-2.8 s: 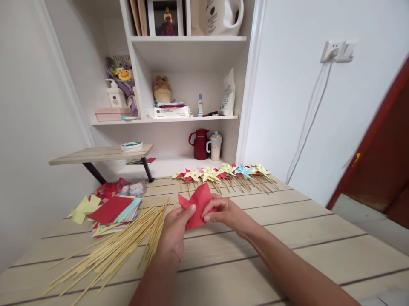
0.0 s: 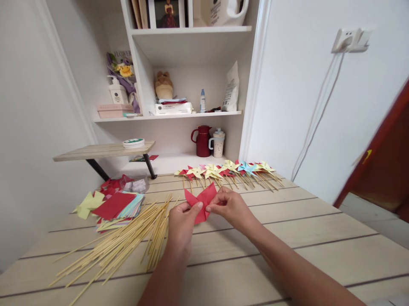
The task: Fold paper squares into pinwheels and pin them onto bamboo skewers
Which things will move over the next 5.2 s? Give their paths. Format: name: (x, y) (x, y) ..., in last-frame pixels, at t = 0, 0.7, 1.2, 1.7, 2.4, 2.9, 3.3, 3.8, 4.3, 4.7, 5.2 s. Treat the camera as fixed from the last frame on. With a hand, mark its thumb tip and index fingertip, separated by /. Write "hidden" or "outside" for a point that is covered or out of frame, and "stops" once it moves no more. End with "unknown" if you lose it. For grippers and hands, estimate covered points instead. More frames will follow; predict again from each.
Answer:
red paper pinwheel: (201, 203) (203, 203) (204, 205) (213, 211) (216, 191) (208, 197) (207, 198) (206, 200) (205, 201) (204, 204) (202, 205)
left hand: (205, 202)/(204, 204) (207, 203)/(205, 204) (201, 203)/(203, 205) (202, 206)/(210, 208) (192, 191)/(194, 187) (208, 201)/(206, 200) (204, 201)/(204, 202) (209, 200)/(206, 195) (207, 200)/(205, 196) (205, 200)/(204, 200) (200, 199)/(200, 204)
right hand: (205, 207)/(210, 210) (205, 208)/(210, 211) (212, 195)/(212, 182) (209, 212)/(210, 210) (217, 191)/(217, 192) (208, 197)/(208, 199) (208, 197)/(207, 200) (207, 199)/(207, 200) (206, 201)/(207, 205) (203, 204)/(207, 207) (213, 189)/(207, 195)

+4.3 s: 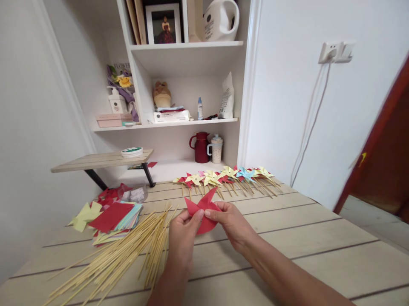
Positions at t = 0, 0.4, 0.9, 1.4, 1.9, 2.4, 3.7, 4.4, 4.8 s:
red paper pinwheel: (203, 212) (203, 214) (200, 216) (192, 214) (187, 210) (186, 210) (187, 211) (189, 209) (197, 215)
left hand: (205, 210)/(203, 206) (203, 210)/(203, 210) (198, 209)/(198, 215) (192, 207)/(193, 210) (186, 207)/(185, 212) (183, 207)/(180, 211) (186, 206)/(182, 214) (188, 207)/(186, 211) (196, 210)/(193, 214)
right hand: (203, 211)/(205, 215) (201, 215)/(205, 218) (211, 199)/(205, 204) (210, 202)/(208, 206) (211, 202)/(206, 204) (207, 219)/(203, 193) (205, 219)/(204, 193) (197, 221)/(198, 219) (213, 199)/(212, 197)

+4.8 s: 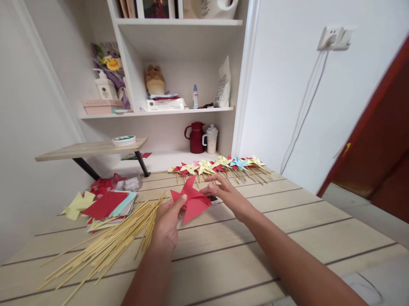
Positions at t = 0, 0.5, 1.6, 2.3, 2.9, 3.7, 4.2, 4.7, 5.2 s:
left hand: (191, 195)/(187, 200) (181, 196)/(180, 198) (195, 200)/(195, 203) (190, 197)/(190, 197) (192, 197)/(190, 199) (197, 198)/(197, 199) (197, 197)/(196, 196) (199, 199)/(198, 198) (188, 191)/(186, 190)
right hand: (207, 184)/(207, 183) (207, 193)/(203, 182) (206, 206)/(203, 199) (205, 202)/(199, 204) (205, 209)/(198, 204) (199, 205)/(205, 209) (202, 203)/(207, 206) (202, 205)/(207, 208) (200, 190)/(202, 177)

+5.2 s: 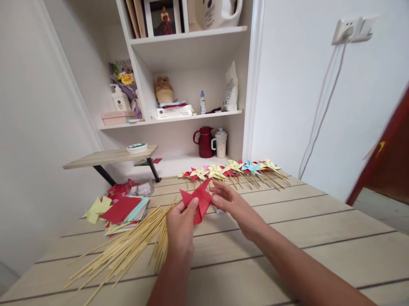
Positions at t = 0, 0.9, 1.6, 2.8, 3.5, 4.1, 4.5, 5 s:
red paper pinwheel: (197, 200) (209, 203) (217, 210) (216, 213) (202, 205) (203, 204) (208, 205) (209, 204)
left hand: (200, 197)/(198, 196) (212, 200)/(211, 199) (210, 216)/(208, 203) (215, 218)/(216, 214) (203, 206)/(203, 207) (204, 205)/(204, 205) (210, 207)/(209, 206) (210, 205)/(213, 203)
right hand: (212, 196)/(213, 182) (212, 204)/(221, 209) (221, 212)/(226, 215) (221, 216)/(224, 222) (226, 181)/(224, 178) (208, 205)/(208, 204) (211, 207)/(218, 213) (214, 206)/(222, 211)

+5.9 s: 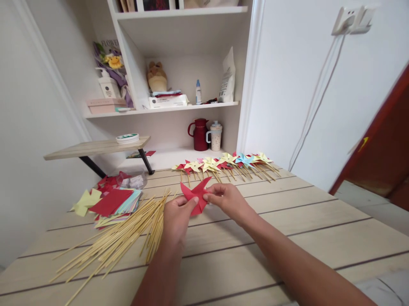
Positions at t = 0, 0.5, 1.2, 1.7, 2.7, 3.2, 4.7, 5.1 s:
red paper pinwheel: (197, 196) (189, 196) (183, 190) (183, 190) (183, 189) (182, 189) stops
left hand: (200, 197)/(199, 199) (191, 195)/(189, 198) (184, 191)/(183, 191) (184, 191)/(184, 192) (185, 191)/(184, 192) (184, 191)/(184, 192) (188, 193)/(187, 193) (188, 193)/(187, 193)
right hand: (205, 196)/(208, 202) (218, 179)/(217, 182) (214, 194)/(214, 195) (213, 198)/(215, 200) (212, 194)/(214, 197) (215, 197)/(213, 201) (220, 199)/(217, 203) (220, 202)/(218, 198)

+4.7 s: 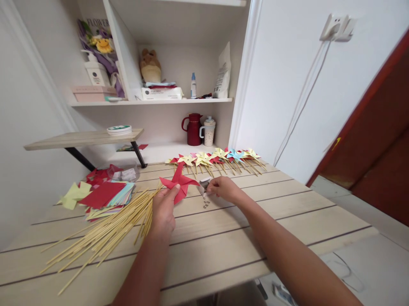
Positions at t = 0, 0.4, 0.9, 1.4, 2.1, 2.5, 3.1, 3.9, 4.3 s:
red paper pinwheel: (178, 184) (179, 183) (183, 184) (191, 186) (194, 187) (194, 185) (194, 186) (184, 186) (180, 186)
left hand: (182, 185)/(180, 185) (182, 185)/(181, 186) (185, 186)/(184, 187) (192, 189)/(192, 190) (195, 190)/(195, 192) (200, 193)/(196, 187) (198, 190)/(196, 188) (185, 189)/(183, 187) (182, 188)/(180, 187)
right hand: (211, 191)/(208, 195) (211, 194)/(209, 190) (215, 184)/(212, 176) (198, 187)/(195, 184) (197, 189)/(203, 192) (198, 187)/(201, 191) (199, 187)/(203, 191) (204, 178)/(205, 182) (212, 198)/(209, 197)

